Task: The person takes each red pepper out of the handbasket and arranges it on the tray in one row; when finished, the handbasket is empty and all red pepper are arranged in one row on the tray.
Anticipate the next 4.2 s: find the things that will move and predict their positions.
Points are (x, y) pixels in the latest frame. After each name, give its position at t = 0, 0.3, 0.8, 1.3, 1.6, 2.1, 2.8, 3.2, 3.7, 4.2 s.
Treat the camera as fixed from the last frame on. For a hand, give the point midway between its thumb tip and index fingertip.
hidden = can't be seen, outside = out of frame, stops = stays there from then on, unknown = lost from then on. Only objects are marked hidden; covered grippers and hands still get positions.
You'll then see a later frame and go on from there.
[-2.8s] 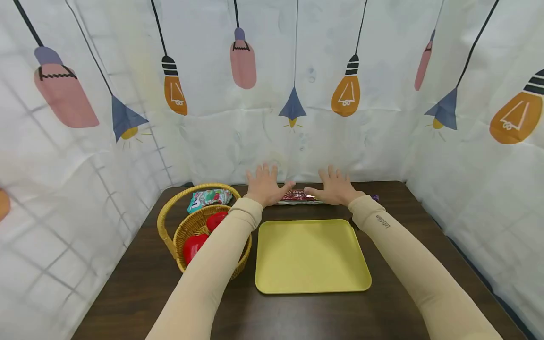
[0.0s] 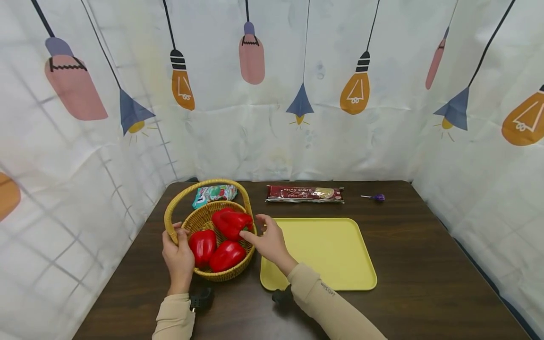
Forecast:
red bell pepper: (233, 224) (233, 223) (234, 223) (236, 223) (248, 229) (279, 230) (297, 226) (299, 228) (292, 232) (284, 234)
right hand: (239, 226) (235, 225) (233, 225) (235, 225) (247, 226) (275, 225) (295, 225) (293, 225) (289, 228) (279, 232)

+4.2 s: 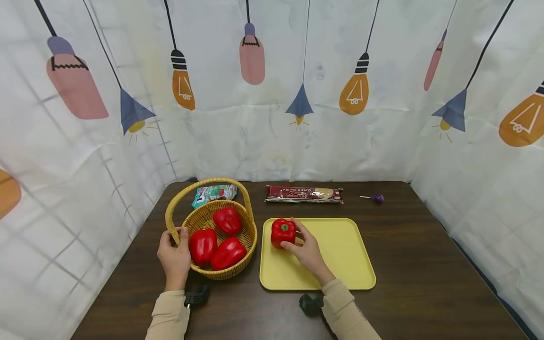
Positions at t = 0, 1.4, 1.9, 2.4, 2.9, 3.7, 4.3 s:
right hand: (279, 232) (278, 228) (263, 228) (225, 236) (217, 239) (217, 250) (211, 252)

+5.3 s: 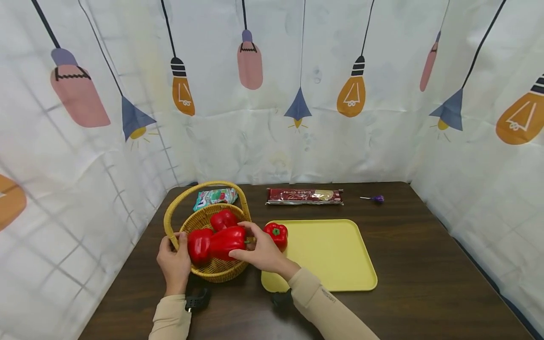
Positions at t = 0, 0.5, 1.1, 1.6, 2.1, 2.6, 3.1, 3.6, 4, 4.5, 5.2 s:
red bell pepper: (228, 243) (252, 247) (275, 238) (299, 228) (310, 227) (310, 230) (311, 232) (307, 234) (304, 235) stops
right hand: (225, 240) (248, 241) (273, 235) (299, 225) (306, 224) (307, 228) (303, 230) (302, 233) stops

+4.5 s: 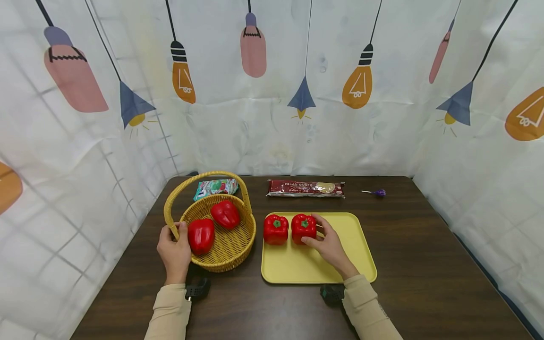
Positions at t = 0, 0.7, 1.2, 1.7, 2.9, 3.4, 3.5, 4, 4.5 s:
right hand: (300, 227) (300, 228) (308, 218) (294, 217) (205, 237) (199, 231) (197, 230) (193, 231) (190, 235)

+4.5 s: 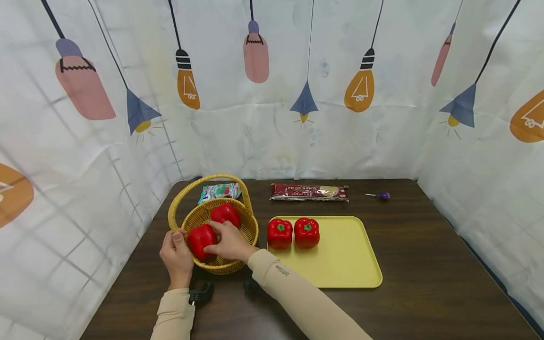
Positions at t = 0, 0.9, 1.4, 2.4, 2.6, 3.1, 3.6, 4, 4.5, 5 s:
red bell pepper: (202, 242) (210, 250) (210, 250) (221, 238) (228, 238) (252, 236) (279, 231) (305, 230) (329, 223) (338, 224)
right hand: (195, 238) (198, 239) (196, 244) (212, 233) (219, 234) (244, 235) (272, 231) (299, 231) (324, 223) (335, 222)

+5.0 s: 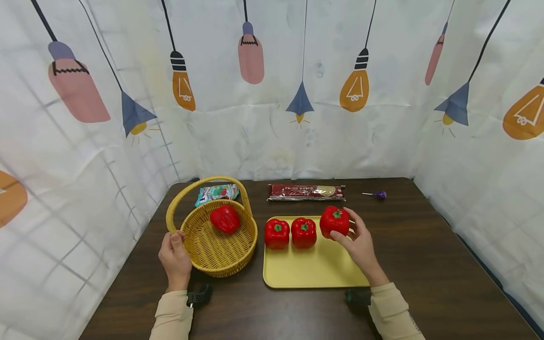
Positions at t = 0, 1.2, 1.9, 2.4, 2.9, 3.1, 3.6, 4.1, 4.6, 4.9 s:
right hand: (332, 222) (327, 232) (327, 232) (329, 231) (332, 220) (315, 222) (257, 233) (221, 240) (215, 224) (215, 219)

